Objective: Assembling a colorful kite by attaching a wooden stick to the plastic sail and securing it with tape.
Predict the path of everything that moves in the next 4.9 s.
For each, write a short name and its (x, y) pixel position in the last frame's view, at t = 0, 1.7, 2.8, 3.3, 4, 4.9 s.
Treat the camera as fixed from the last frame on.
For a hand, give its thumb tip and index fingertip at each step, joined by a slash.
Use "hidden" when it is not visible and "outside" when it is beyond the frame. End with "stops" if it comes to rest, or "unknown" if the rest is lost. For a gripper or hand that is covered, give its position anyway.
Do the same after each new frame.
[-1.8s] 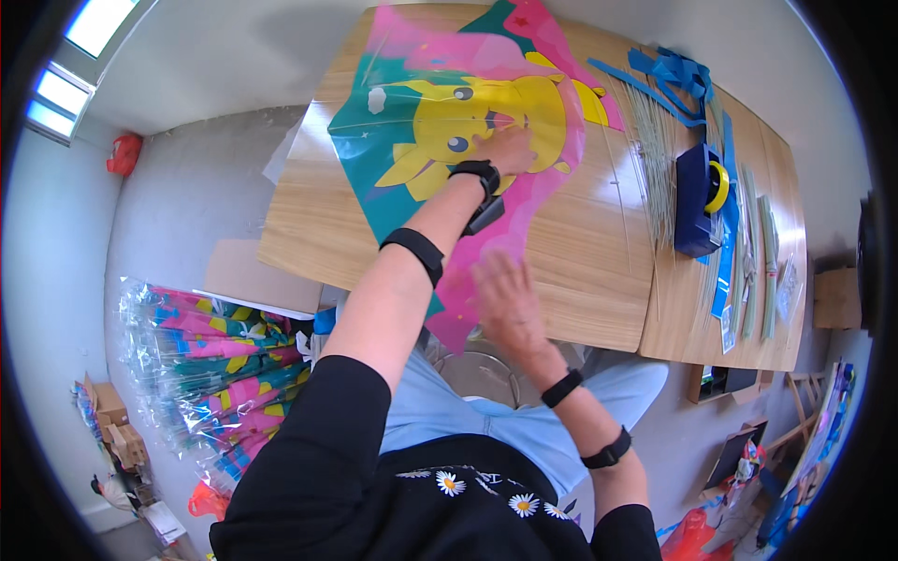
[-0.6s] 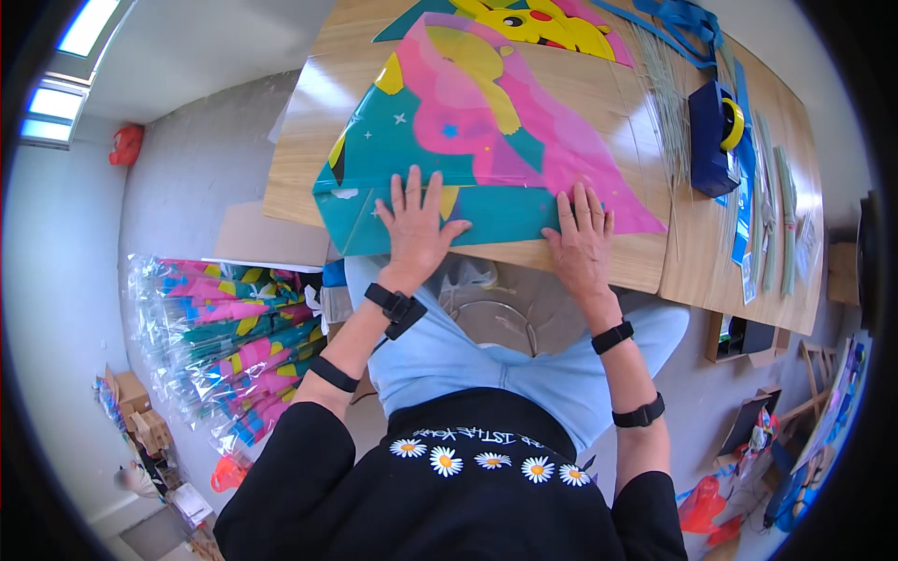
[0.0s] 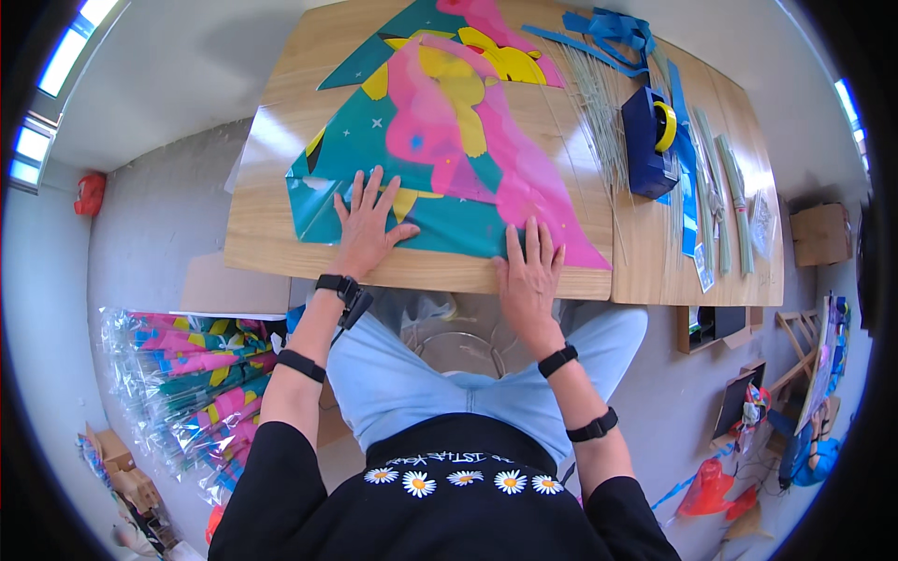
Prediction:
colorful plastic kite sail: (428, 168) (429, 184) (438, 179) (448, 181) (450, 184) (459, 182)
thin stick with white connector: hidden (463, 248) (477, 259) (474, 258) (473, 253) (489, 258)
left hand: (416, 229)/(396, 180) (425, 279)/(425, 255) (474, 260)/(474, 259) (468, 253)/(470, 254) (468, 251)/(470, 250) (482, 258)/(486, 256)
right hand: (501, 262)/(515, 229) (545, 278)/(537, 271) (520, 304)/(524, 283) stops

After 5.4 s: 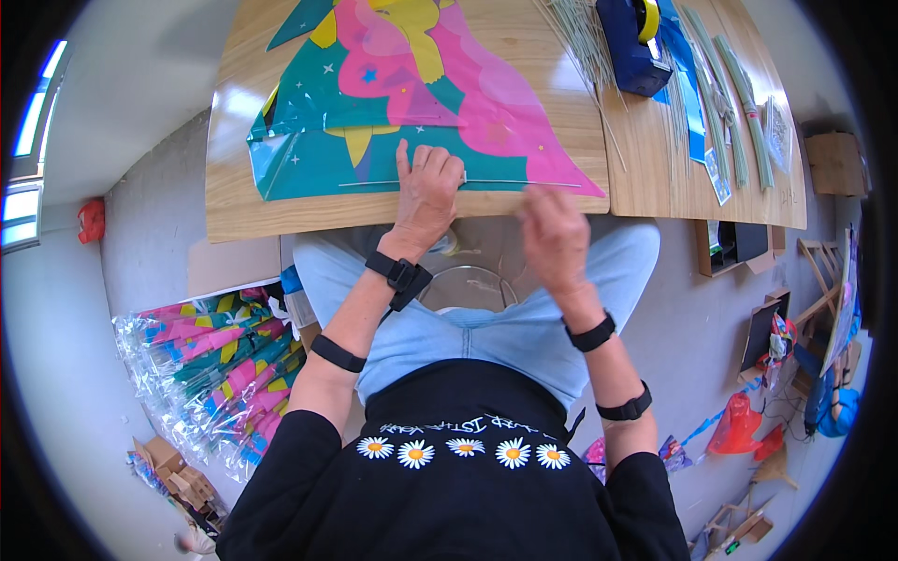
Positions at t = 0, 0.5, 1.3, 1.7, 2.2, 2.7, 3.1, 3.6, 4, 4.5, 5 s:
left hand: (455, 180)/(457, 177) (457, 178)/(457, 177) (428, 174)/(428, 174) (455, 168)/(455, 162) (450, 168)/(455, 162) (430, 177)/(430, 173) (441, 176)/(441, 173) (443, 175)/(441, 172) (443, 174)/(442, 172) (442, 175)/(440, 172) (436, 176)/(433, 174)
right hand: (533, 215)/(535, 193) (606, 189)/(608, 183) (580, 180)/(589, 184) (579, 179)/(589, 182) (578, 178)/(588, 182) (577, 178)/(589, 182) (578, 178)/(589, 183) (579, 178)/(589, 182) (579, 178)/(589, 182) (581, 177)/(589, 180) (594, 177)/(598, 178)

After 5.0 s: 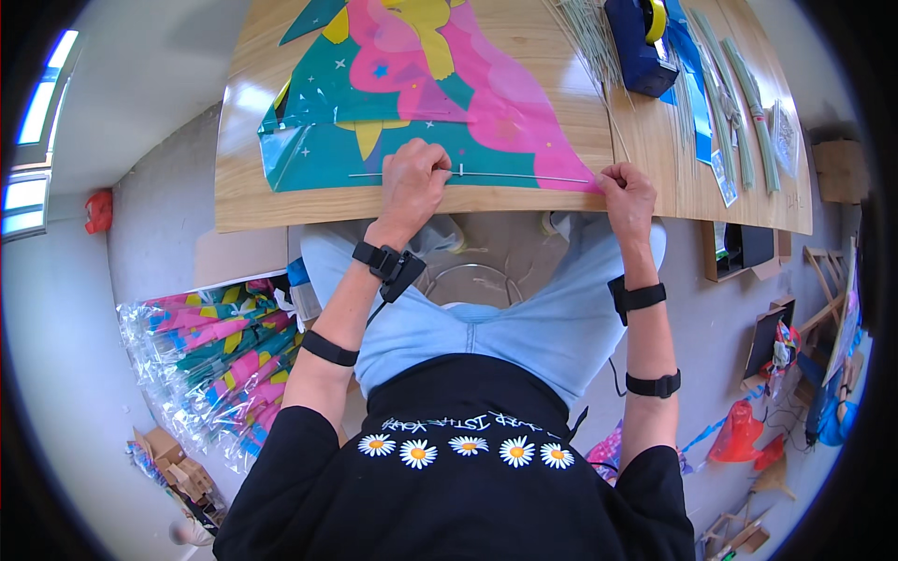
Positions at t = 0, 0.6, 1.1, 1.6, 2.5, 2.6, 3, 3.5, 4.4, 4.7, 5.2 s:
thin stick with white connector: (466, 173) (466, 173) (465, 174) (465, 174) (469, 173) (470, 173) (474, 173) (484, 174) (473, 172) stops
thin stick with white connector: hidden hidden hidden hidden hidden hidden hidden hidden (605, 69) (542, 109) (529, 132)
long thin pale stick: (610, 109) (610, 109) (610, 109) (610, 109) (595, 74) (597, 77) (663, 71) (692, 145) hidden hidden hidden
left hand: (444, 170)/(441, 168) (446, 173)/(444, 171) (446, 170)/(445, 170) (448, 173)/(445, 170) (462, 172)/(455, 166) (465, 175)/(460, 169) (468, 178)/(463, 172) (483, 188)/(479, 182) (485, 182)/(480, 175) (526, 113)/(535, 101) (547, 166)/(545, 159)
right hand: (601, 176)/(605, 177) (592, 184)/(595, 181) (593, 185)/(596, 182) (596, 185)/(599, 182) (625, 148)/(626, 144) (619, 146)/(622, 141) (655, 131)/(658, 136) (692, 242)/(693, 249) (614, 97)/(618, 106) (606, 225)/(609, 229) (606, 266)/(609, 267)

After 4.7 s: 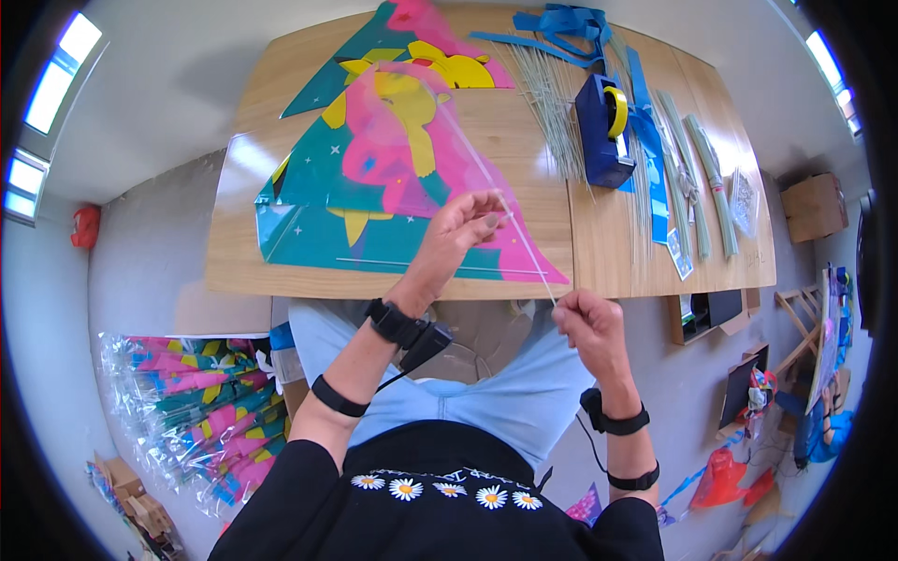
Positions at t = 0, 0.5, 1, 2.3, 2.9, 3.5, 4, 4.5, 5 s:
thin stick with white connector: (508, 213) (495, 238) (501, 250) (549, 264) (585, 279) (606, 313) (607, 310) (533, 160) (526, 147)
strip of clear tape: hidden hidden hidden (614, 148) (640, 256) (618, 328) (614, 309) (606, 287) (611, 289)
left hand: (493, 217)/(503, 206) (508, 266)/(507, 260) (505, 256)/(502, 256) (545, 260)/(544, 265) (580, 265)/(579, 268) (605, 290)/(606, 292) (604, 293)/(603, 296) (528, 146)/(528, 151) (612, 175)/(611, 183)
right hand: (560, 312)/(563, 316) (559, 347)/(562, 348) (554, 361)/(557, 361) (618, 148)/(621, 154) (647, 359)/(643, 359) (602, 435)/(598, 436) (595, 435)/(594, 435) (599, 429)/(601, 428) (597, 424)/(598, 423)

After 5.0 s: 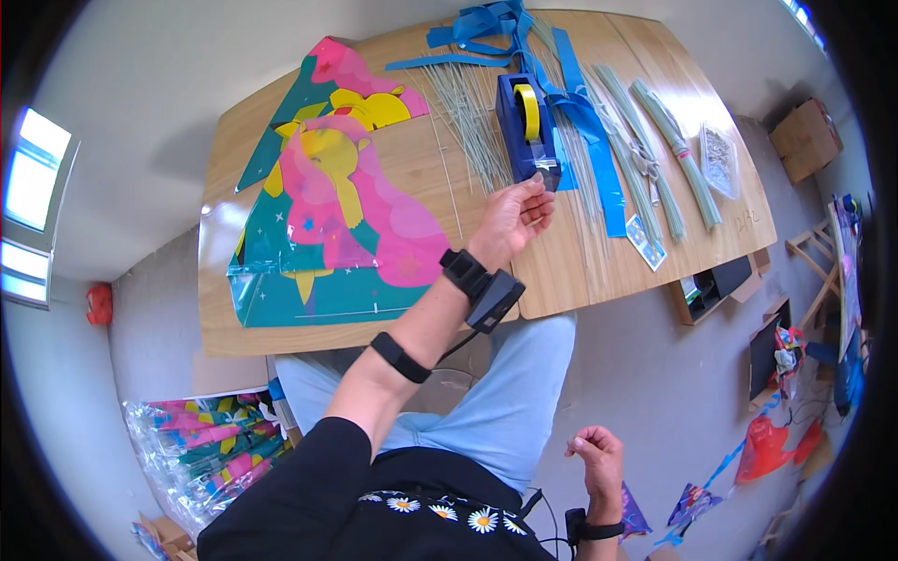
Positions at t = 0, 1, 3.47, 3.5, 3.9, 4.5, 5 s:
strip of clear tape: (561, 302) (563, 321) (319, 332) (322, 325) (341, 317) (348, 316) (349, 318)
left hand: (539, 179)/(541, 187) (513, 192)/(509, 188) (218, 332)/(213, 330) (220, 330)/(215, 328) (231, 321)/(227, 319) (241, 319)/(237, 318) (241, 319)/(238, 319)
right hand: (577, 441)/(577, 440) (586, 440)/(590, 436) (516, 302)/(523, 300) (517, 299)/(524, 296) (494, 282)/(501, 281) stops

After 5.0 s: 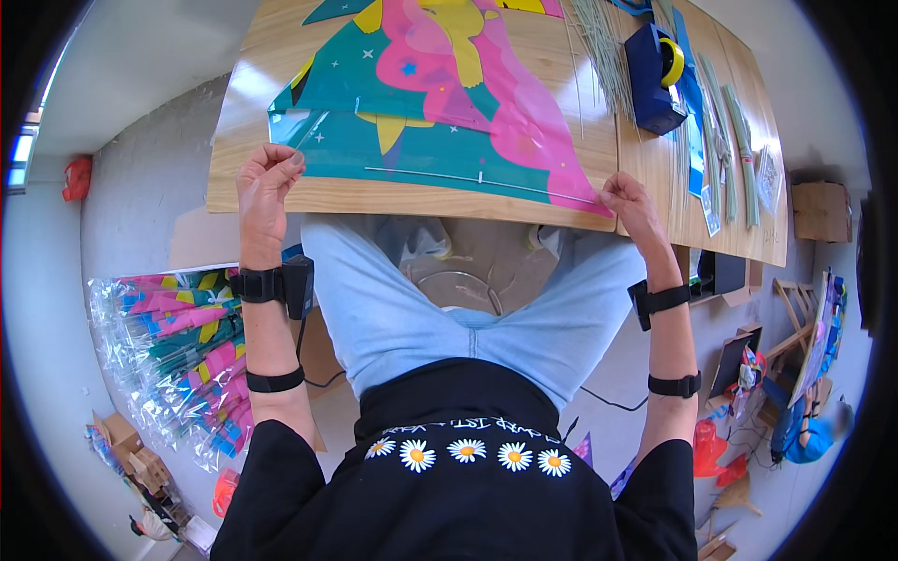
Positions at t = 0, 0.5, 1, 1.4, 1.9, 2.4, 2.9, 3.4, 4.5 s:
strip of clear tape: (452, 180) (454, 178) (489, 179) (494, 182) (495, 182) (486, 181) (475, 181) stops
left hand: (298, 155)/(292, 155) (297, 158)/(292, 152) (347, 146)/(343, 143) (359, 154)/(354, 153) (361, 155)/(356, 153) (344, 152)/(339, 151) (339, 161)/(333, 159) stops
right hand: (600, 192)/(607, 195) (606, 191)/(611, 193) (634, 206)/(639, 208) (638, 207)/(642, 210) (639, 208)/(643, 210) (628, 207)/(628, 210) (610, 205)/(613, 208) (604, 205)/(609, 209) (612, 199)/(612, 200)

